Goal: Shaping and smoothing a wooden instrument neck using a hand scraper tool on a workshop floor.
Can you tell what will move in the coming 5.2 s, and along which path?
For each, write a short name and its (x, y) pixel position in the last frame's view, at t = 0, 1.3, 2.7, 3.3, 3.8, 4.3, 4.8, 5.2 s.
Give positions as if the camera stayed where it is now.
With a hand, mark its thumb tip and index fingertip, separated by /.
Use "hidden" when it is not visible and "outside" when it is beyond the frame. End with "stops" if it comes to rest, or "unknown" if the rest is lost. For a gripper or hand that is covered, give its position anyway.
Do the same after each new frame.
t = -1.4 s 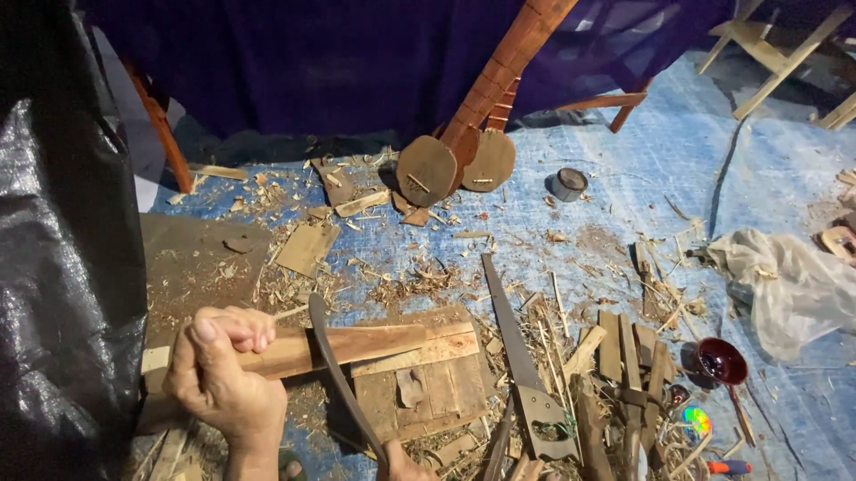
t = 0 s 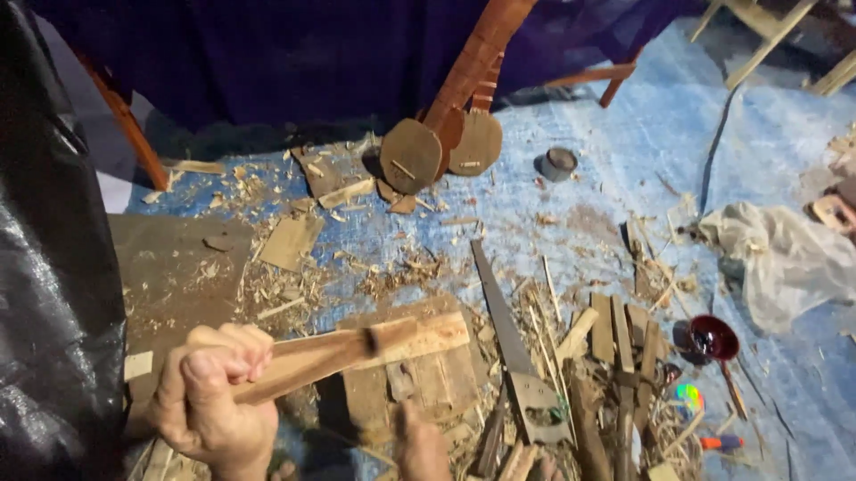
long tapered wooden instrument neck: (305, 362) (292, 357) (289, 351) (301, 365) (327, 358) (333, 344) (296, 368) (301, 363)
curved hooked knife: (384, 367) (306, 369) (401, 360) (308, 371) (301, 383) (319, 375) (278, 388) (284, 391)
left hand: (203, 363)/(231, 387) (174, 360)/(196, 357) (175, 349)/(191, 349) (197, 376)/(170, 302) (251, 380)/(201, 301) (226, 358)/(172, 316) (179, 364)/(181, 361) (193, 363)/(183, 365)
right hand: (403, 435)/(401, 413) (352, 436)/(343, 407) (415, 411)/(412, 389) (358, 438)/(347, 407) (353, 463)/(344, 428) (355, 458)/(347, 428) (337, 468)/(327, 433) (346, 464)/(341, 430)

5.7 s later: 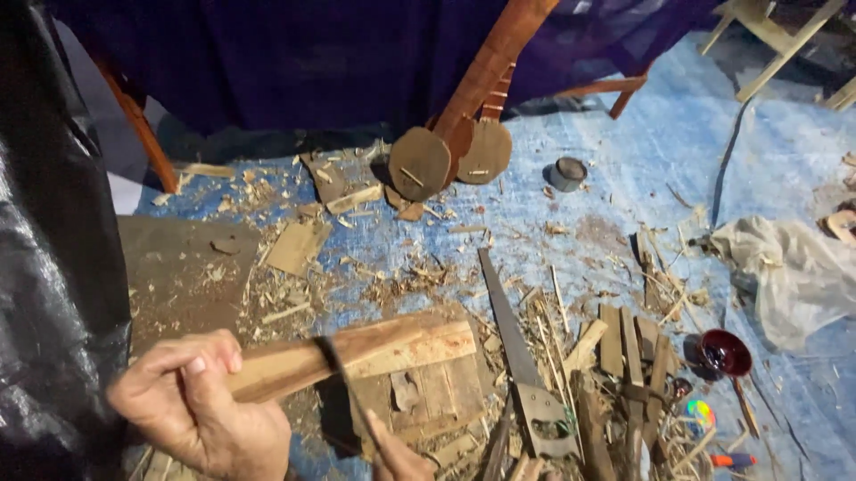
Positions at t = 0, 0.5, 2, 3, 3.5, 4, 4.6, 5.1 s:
long tapered wooden instrument neck: (297, 366) (299, 358) (222, 404) (277, 375) (286, 359) stops
curved hooked knife: (348, 383) (336, 374) (488, 392) (416, 405) (351, 399) (377, 363) (385, 362) (397, 360)
left hand: (199, 355)/(185, 359) (208, 337)/(189, 339) outside (193, 371)/(191, 332) (204, 340)/(215, 337) (198, 344)/(198, 343) (206, 347)/(202, 345) (193, 338)/(190, 340)
right hand: (375, 446)/(364, 417) (379, 438)/(368, 405) (473, 385)/(459, 374) (428, 397)/(420, 378) (384, 431)/(374, 397) (390, 412)/(381, 381) (393, 421)/(387, 391) (403, 407)/(398, 377)

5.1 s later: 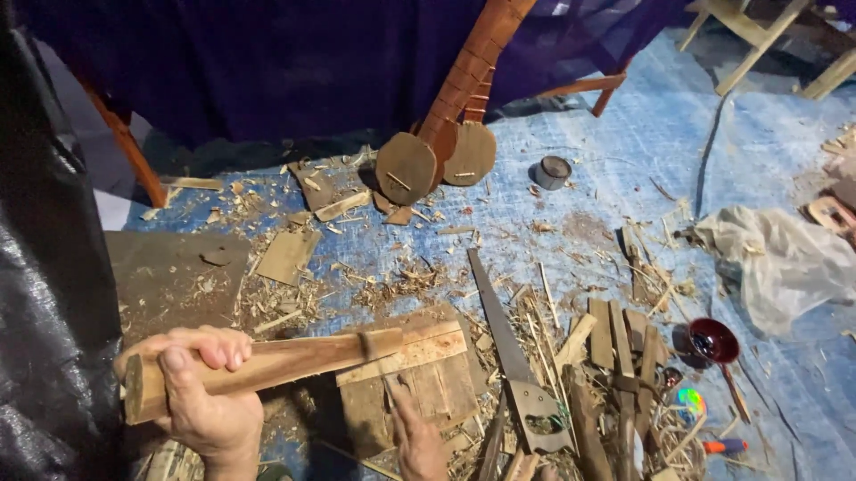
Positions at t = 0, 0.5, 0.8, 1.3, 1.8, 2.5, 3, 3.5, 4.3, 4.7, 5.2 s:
long tapered wooden instrument neck: (267, 365) (274, 361) (275, 362) (267, 356) (177, 382) (246, 406) (303, 421) (536, 389) (230, 401) (269, 385) (280, 354)
curved hooked knife: (372, 358) (375, 350) (389, 349) (400, 354) (415, 351) (412, 391) (412, 391) (412, 391) (412, 391) (412, 391) (424, 349)
left hand: (175, 349)/(173, 351) (199, 346)/(190, 349) (208, 346)/(195, 347) (194, 344)/(184, 343) outside outside outside (264, 420)/(234, 326) (139, 414)/(196, 344) (225, 386)/(247, 331) (269, 335)/(265, 305)
right hand: (394, 411)/(389, 382) (393, 413)/(385, 383) (400, 410)/(396, 387) (414, 397)/(416, 379) (438, 388)/(441, 354) (405, 380)/(420, 348) (465, 383)/(431, 363) (545, 384)/(514, 375) (356, 436)/(351, 413) (358, 398)/(361, 397) (422, 390)/(442, 360)

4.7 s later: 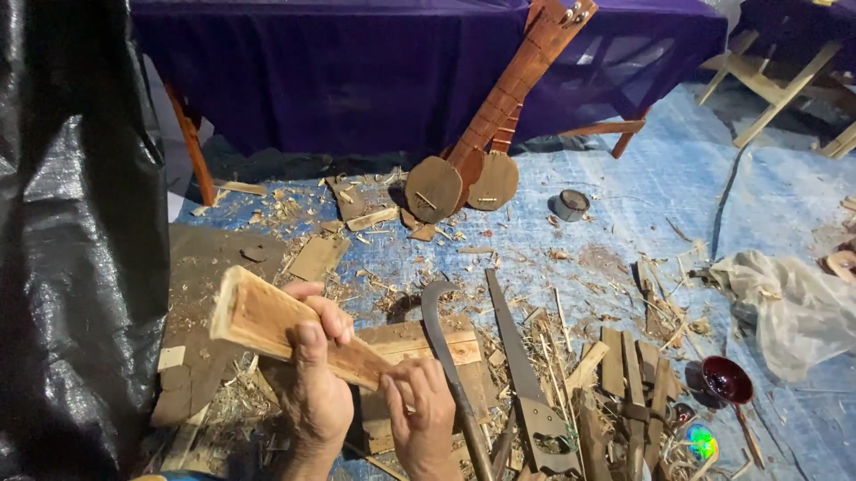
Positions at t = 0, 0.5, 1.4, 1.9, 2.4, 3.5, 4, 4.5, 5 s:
long tapered wooden instrument neck: (321, 347) (332, 323) (346, 323) (337, 327) (335, 334) (330, 327) stops
curved hooked knife: (445, 361) (442, 357) (364, 355) (374, 373) (363, 366) (363, 371) (367, 375) (382, 367) (356, 382)
left hand: (305, 325)/(315, 292) (326, 303)/(321, 282) (303, 308)/(285, 292) (282, 310)/(275, 301) (286, 319)/(284, 319) (262, 311)/(254, 304) (261, 315)/(250, 306) stops
right hand: (388, 377)/(390, 377) (436, 397)/(457, 371) (391, 424)/(389, 390) (400, 438)/(396, 402) (397, 442)/(391, 407) (403, 443)/(410, 451) (396, 452)/(399, 438) (399, 442)/(403, 430) (388, 444)/(390, 431)

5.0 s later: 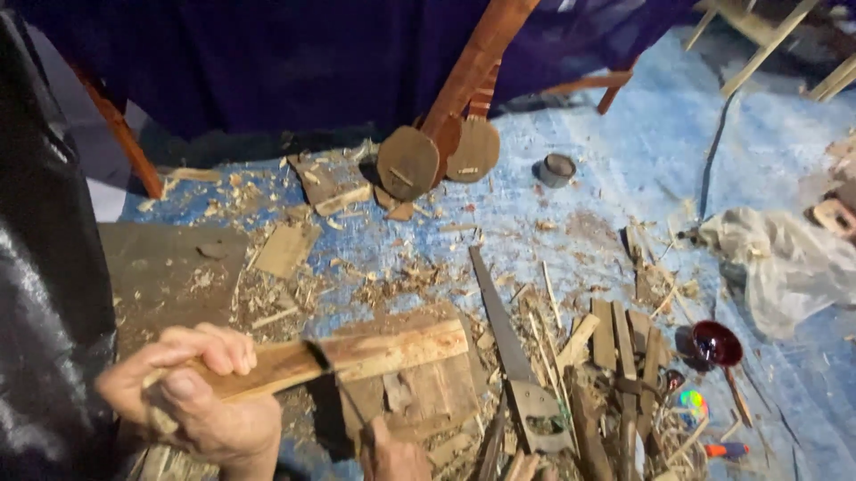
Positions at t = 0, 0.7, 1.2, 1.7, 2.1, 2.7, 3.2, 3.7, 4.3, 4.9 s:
long tapered wooden instrument neck: (272, 367) (262, 373) (265, 374) (266, 371) (264, 370) (265, 372) (281, 377) (311, 393) (356, 393) (357, 384)
curved hooked knife: (337, 381) (340, 373) (339, 372) (355, 360) (341, 369) (352, 371) (390, 332) (382, 308) (382, 309) (424, 321)
left hand: (180, 379)/(170, 358) (164, 376)/(151, 362) (176, 386)/(160, 373) (167, 377)/(154, 368) (170, 378)/(160, 365) (168, 373)/(159, 362) (217, 369)/(214, 366) (295, 395)/(280, 391) (360, 423)/(343, 407) (332, 397)/(320, 390)
right hand: (375, 441)/(377, 428) (378, 425)/(390, 420) (372, 435)/(379, 433) (382, 431)/(383, 435) (375, 436)/(380, 431) (377, 433)/(383, 424) (380, 395)/(380, 385) (369, 376)/(365, 371) (387, 376)/(383, 372) (421, 373)/(424, 371)

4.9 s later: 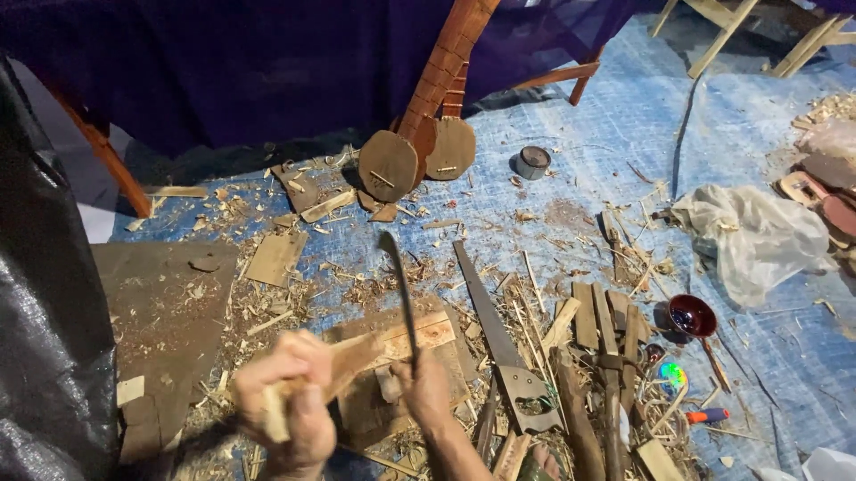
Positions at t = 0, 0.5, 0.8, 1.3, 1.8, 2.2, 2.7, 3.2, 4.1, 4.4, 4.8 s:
long tapered wooden instrument neck: (334, 366) (286, 353) (284, 352) (263, 344) (267, 340) (193, 345) (327, 293) (341, 278) (345, 277) (339, 281) (281, 281)
curved hooked knife: (408, 314) (343, 363) (361, 362) (343, 382) (373, 364) (429, 333) (417, 343) (393, 328) (386, 322) (398, 338) (463, 345)
left hand: (311, 380)/(299, 375) (222, 340)/(233, 346) (214, 346)/(198, 337) (184, 328)/(172, 322) (198, 317)/(183, 314) (6, 369)/(46, 358) (273, 249)/(269, 246) (293, 247)/(284, 241) (303, 241)/(297, 233) (289, 243)/(281, 238) (174, 236)/(171, 233)
right hand: (408, 364)/(411, 362) (383, 420)/(384, 426) (382, 416)/(386, 426) (375, 425)/(380, 419) (389, 420)/(390, 420) (436, 377)/(440, 368) (429, 377)/(420, 351) (411, 391)/(400, 365) (400, 376)/(394, 357) (411, 389)/(407, 367) (490, 344)/(493, 327)

